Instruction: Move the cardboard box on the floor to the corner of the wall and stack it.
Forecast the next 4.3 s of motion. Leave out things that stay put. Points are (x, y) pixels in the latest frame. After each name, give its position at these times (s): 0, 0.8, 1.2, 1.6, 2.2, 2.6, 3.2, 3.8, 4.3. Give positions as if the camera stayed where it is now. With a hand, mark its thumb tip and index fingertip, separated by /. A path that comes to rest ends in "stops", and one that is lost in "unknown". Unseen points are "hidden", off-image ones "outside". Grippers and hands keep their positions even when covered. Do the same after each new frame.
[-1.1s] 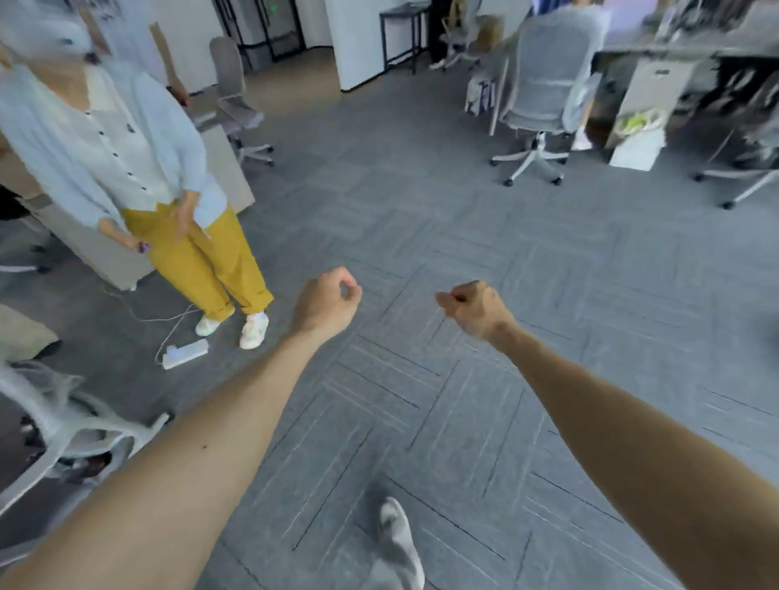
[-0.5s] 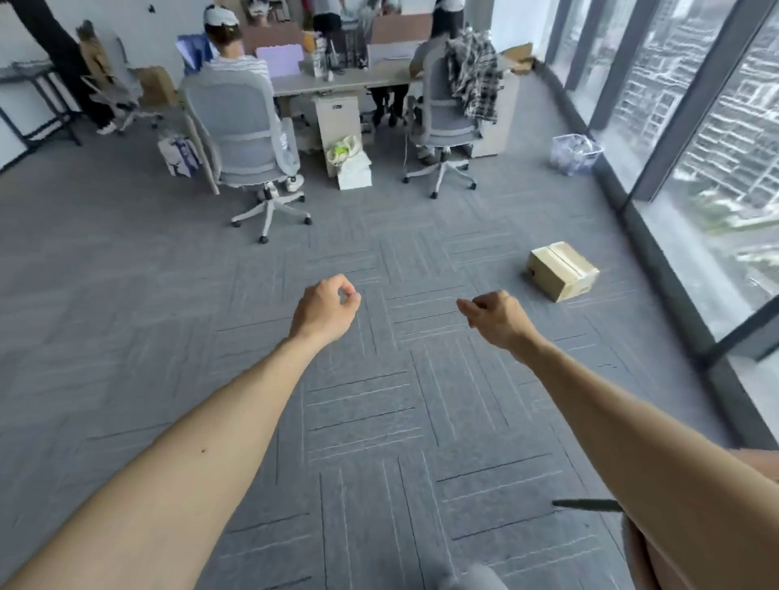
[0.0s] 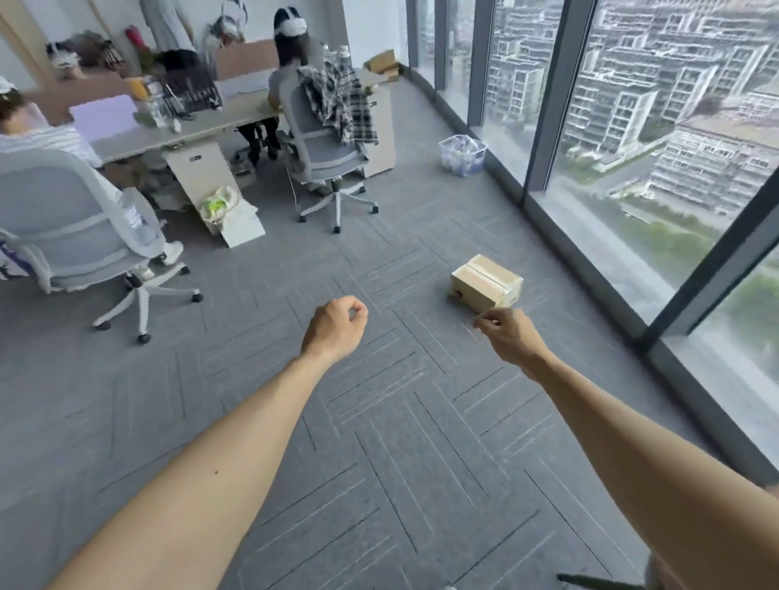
taped cardboard box: (487, 285) (487, 285) (487, 285) (487, 285) (486, 286) (485, 297) (486, 284) (531, 188) (591, 128)
left hand: (360, 310)/(365, 319) (437, 174)/(434, 175) (477, 165)/(471, 165) (484, 191)/(479, 193) (478, 253)/(474, 251) (479, 267)/(470, 260) (482, 253)/(472, 249) (525, 142)/(513, 140) (573, 81)/(572, 69)
right hand: (480, 319)/(470, 326) (493, 195)/(494, 196) (527, 184)/(528, 188) (525, 206)/(522, 211) (510, 271)/(517, 277) (502, 281)/(511, 292) (505, 265)/(510, 275) (555, 164)/(564, 173) (600, 103)/(615, 116)

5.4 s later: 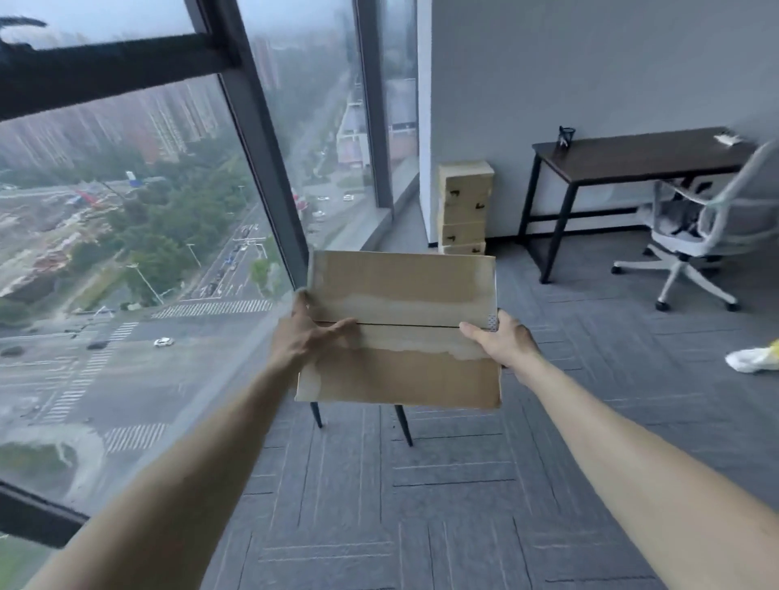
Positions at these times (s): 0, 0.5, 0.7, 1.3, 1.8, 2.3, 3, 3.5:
taped cardboard box: (400, 327) (508, 257) (515, 221) (531, 162) (501, 138) (478, 133) (472, 144) (472, 144)
left hand: (357, 319)/(316, 296) (476, 241)/(445, 227) (487, 209)/(463, 199) (512, 149)/(493, 143) (485, 131)/(469, 130) (464, 128)/(451, 129) (460, 139)/(448, 143) (460, 139)/(446, 141)
right hand: (460, 320)/(487, 318) (557, 253)/(572, 264) (558, 217)/(572, 228) (562, 160)/(577, 170) (523, 134)/(529, 141) (496, 128)/(503, 135) (487, 137)/(495, 146) (486, 137)/(494, 145)

